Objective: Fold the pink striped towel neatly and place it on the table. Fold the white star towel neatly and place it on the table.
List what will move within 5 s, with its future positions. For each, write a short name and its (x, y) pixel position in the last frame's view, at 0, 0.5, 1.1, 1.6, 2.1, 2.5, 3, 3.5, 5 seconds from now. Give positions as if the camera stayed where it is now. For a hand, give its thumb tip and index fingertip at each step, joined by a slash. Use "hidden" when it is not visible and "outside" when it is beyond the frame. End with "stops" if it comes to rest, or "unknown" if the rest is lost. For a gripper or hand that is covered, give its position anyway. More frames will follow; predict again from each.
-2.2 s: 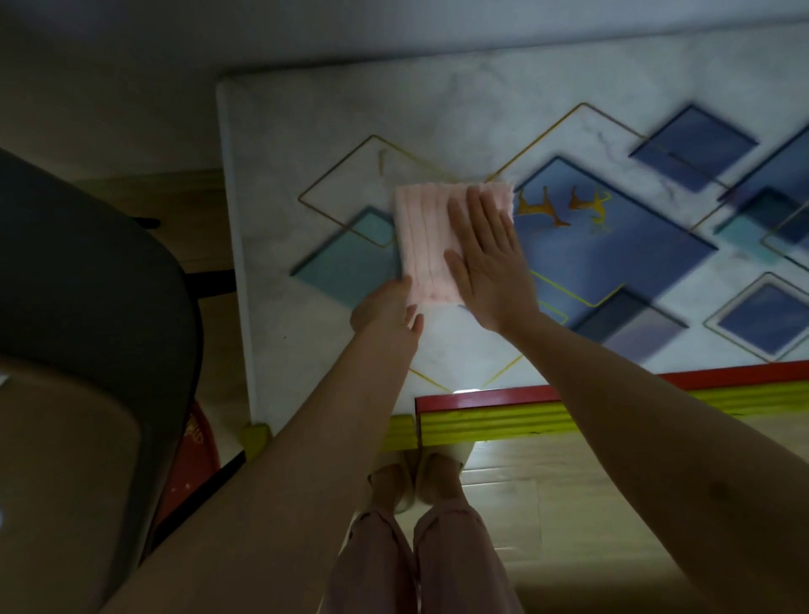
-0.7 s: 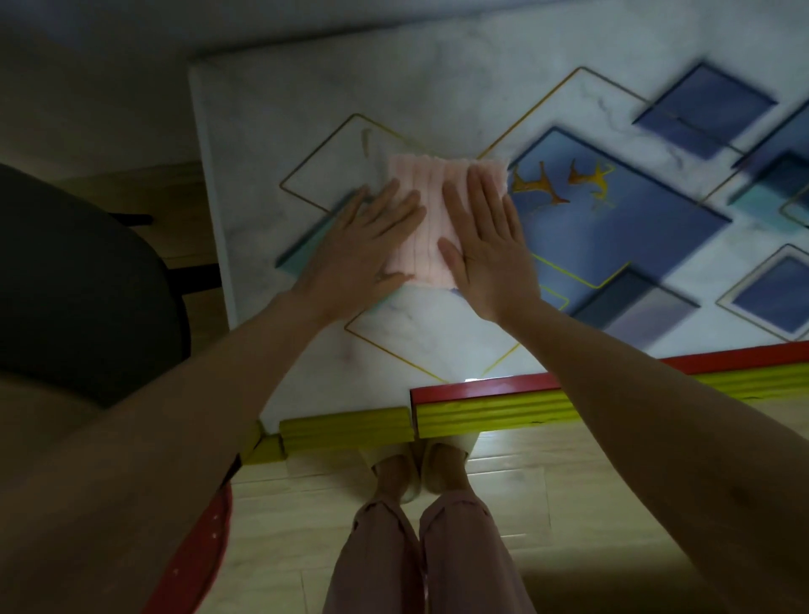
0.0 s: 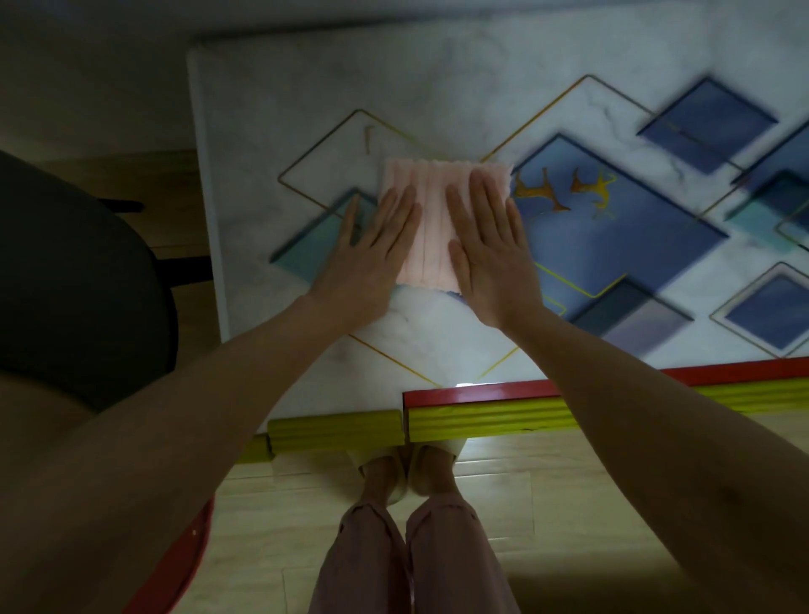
white star towel with gray back: hidden hidden outside outside outside outside outside (582, 375) (513, 356)
left hand: (382, 265)/(411, 201) (432, 225)/(426, 167) (199, 390)/(206, 354) outside outside outside outside (514, 305)/(488, 332) (445, 314)/(432, 331)
right hand: (458, 236)/(459, 187) (453, 225)/(477, 177) (387, 326)/(405, 311) outside outside outside (128, 567)/(169, 553) outside/(778, 303) (583, 311)/(586, 315)

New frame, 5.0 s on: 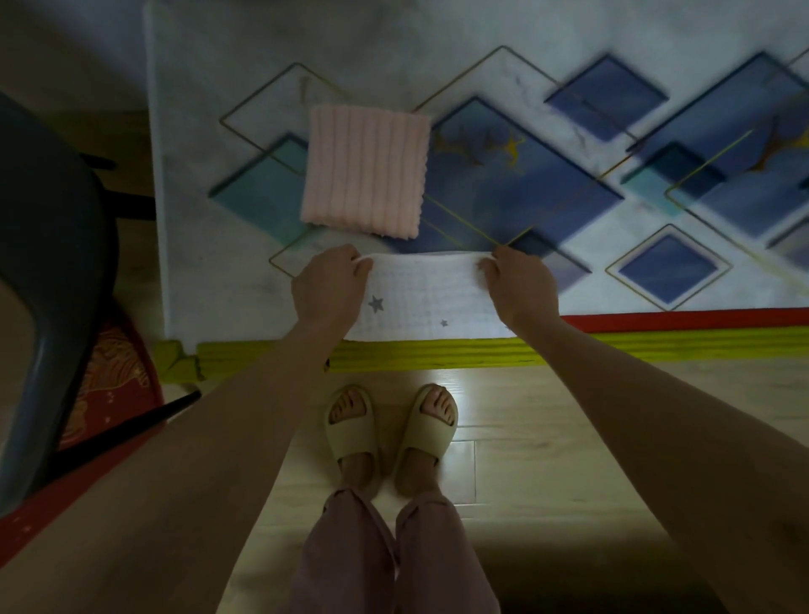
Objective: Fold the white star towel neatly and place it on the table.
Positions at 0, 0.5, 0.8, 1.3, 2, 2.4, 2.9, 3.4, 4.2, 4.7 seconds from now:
white star towel with gray back: (427, 296) (424, 293) (422, 294) (431, 292) (382, 294) (430, 301) (426, 300) (435, 292) (455, 273) (511, 189)
left hand: (362, 250)/(355, 269) (398, 310)/(396, 271) (341, 293)/(327, 270) (365, 260)/(367, 292) (310, 259)/(318, 257) (399, 271)/(430, 292) (392, 285)/(397, 260) (396, 291)/(395, 260) (428, 291)/(425, 247) (464, 203)/(456, 152)
right hand: (491, 256)/(497, 264) (424, 307)/(426, 266) (473, 300)/(486, 258) (428, 296)/(433, 255) (382, 306)/(385, 262) (488, 277)/(463, 285) (443, 285)/(459, 290) (462, 270)/(470, 277) (480, 261)/(489, 268) (564, 157)/(579, 144)

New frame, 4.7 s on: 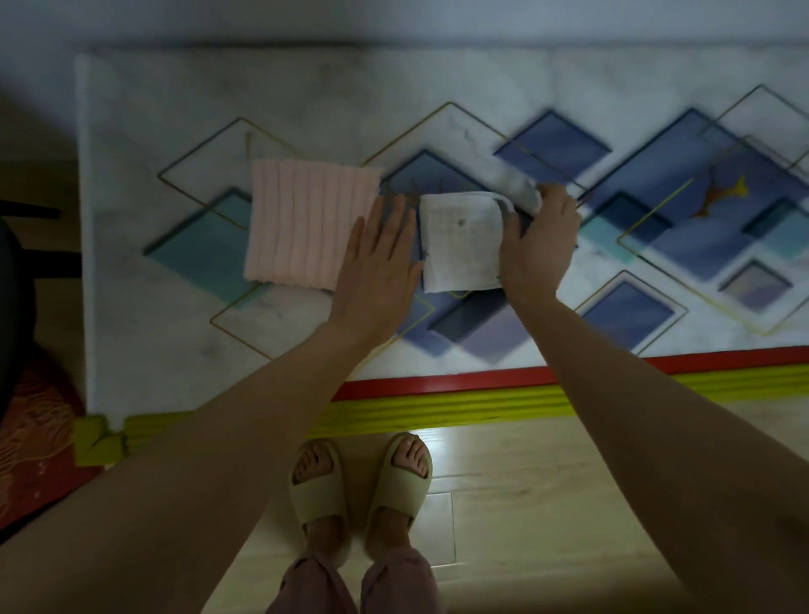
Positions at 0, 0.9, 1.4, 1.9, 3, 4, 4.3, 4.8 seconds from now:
white star towel with gray back: hidden outside outside outside (192, 472) (271, 319) (256, 281) (300, 383)
left hand: (416, 256)/(406, 206) (364, 239)/(352, 241) unknown
right hand: (515, 210)/(529, 196) (470, 215)/(476, 240) outside outside outside (341, 326)/(351, 326) (326, 427)/(336, 424) (347, 477)/(350, 484)

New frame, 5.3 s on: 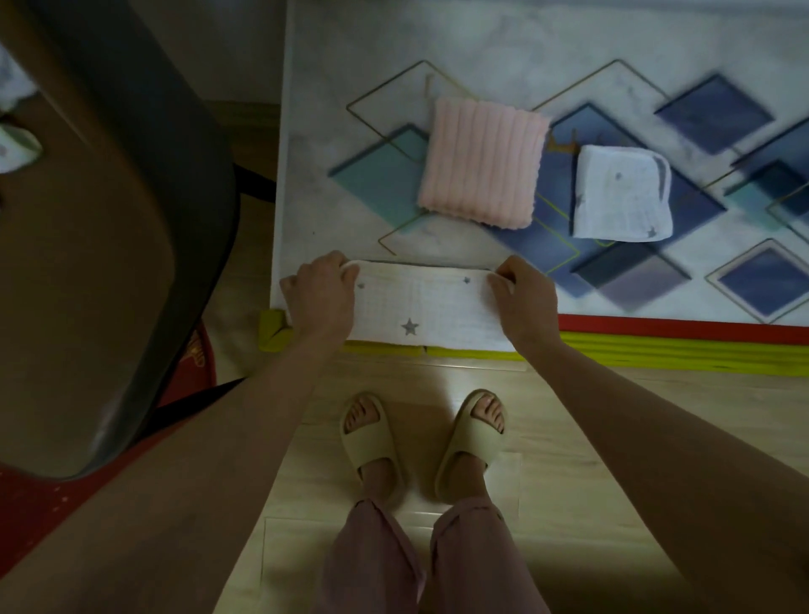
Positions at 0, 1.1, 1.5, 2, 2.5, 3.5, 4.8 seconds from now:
white star towel with gray back: (423, 305) (440, 274) (455, 268) (449, 273) (445, 276) (411, 267) (488, 276)
left hand: (345, 259)/(344, 271) (360, 235)/(349, 236) (381, 254)/(364, 226) (467, 308)/(462, 252) (455, 293)/(450, 238) (341, 233)/(340, 256) (448, 242)/(446, 246)
right hand: (496, 275)/(499, 288) (527, 246)/(535, 253) (536, 253)/(542, 257) (505, 324)/(539, 331) (525, 287)/(538, 278) (414, 286)/(426, 240) (507, 265)/(511, 273)

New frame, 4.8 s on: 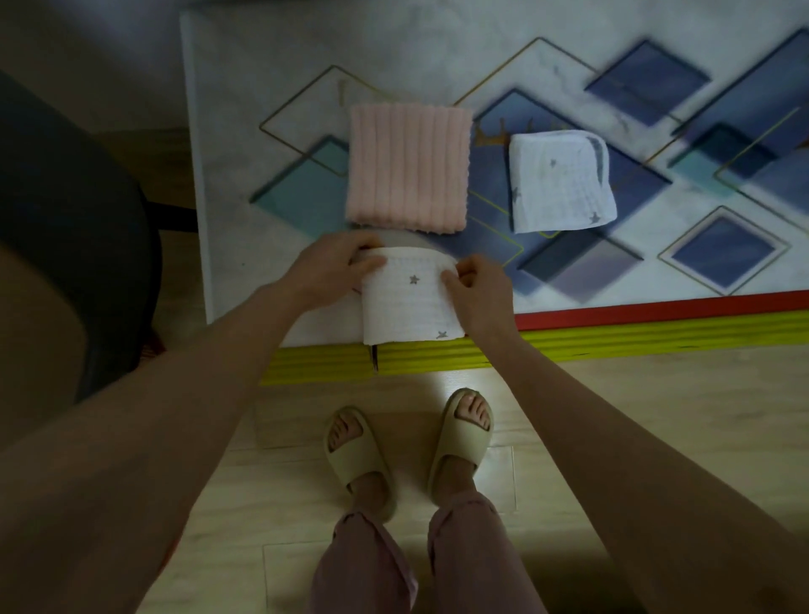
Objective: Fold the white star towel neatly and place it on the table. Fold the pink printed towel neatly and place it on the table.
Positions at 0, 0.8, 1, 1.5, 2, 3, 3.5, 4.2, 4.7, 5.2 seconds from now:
white star towel with gray back: (411, 295) (397, 290) (395, 291) (395, 291) (399, 291) (411, 291) (530, 212) (572, 172) (576, 169) (565, 165)
left hand: (382, 256)/(382, 259) (385, 321)/(373, 301) (372, 342)/(373, 325) (372, 333)/(373, 312) (370, 328)/(383, 267) (377, 270)/(397, 279) (498, 195)/(500, 206) (526, 150)/(516, 164) (553, 169)/(536, 133) (534, 187)/(516, 159)
right hand: (448, 271)/(453, 279) (411, 298)/(414, 254) (412, 298)/(414, 253) (411, 297)/(414, 251) (413, 297)/(421, 250) (447, 298)/(458, 303) (553, 214)/(547, 206) (599, 157)/(603, 166) (577, 172)/(594, 128) (592, 169)/(602, 132)

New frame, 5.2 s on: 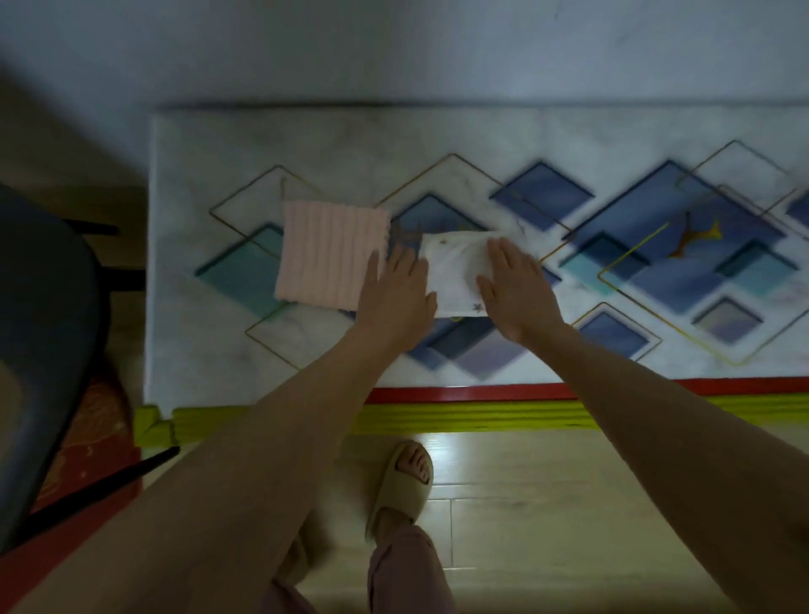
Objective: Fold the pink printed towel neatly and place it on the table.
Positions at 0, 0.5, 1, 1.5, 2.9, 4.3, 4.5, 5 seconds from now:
left hand: (429, 286)/(421, 259) outside outside outside unknown
right hand: (481, 273)/(493, 241) (22, 421)/(71, 413) outside outside unknown

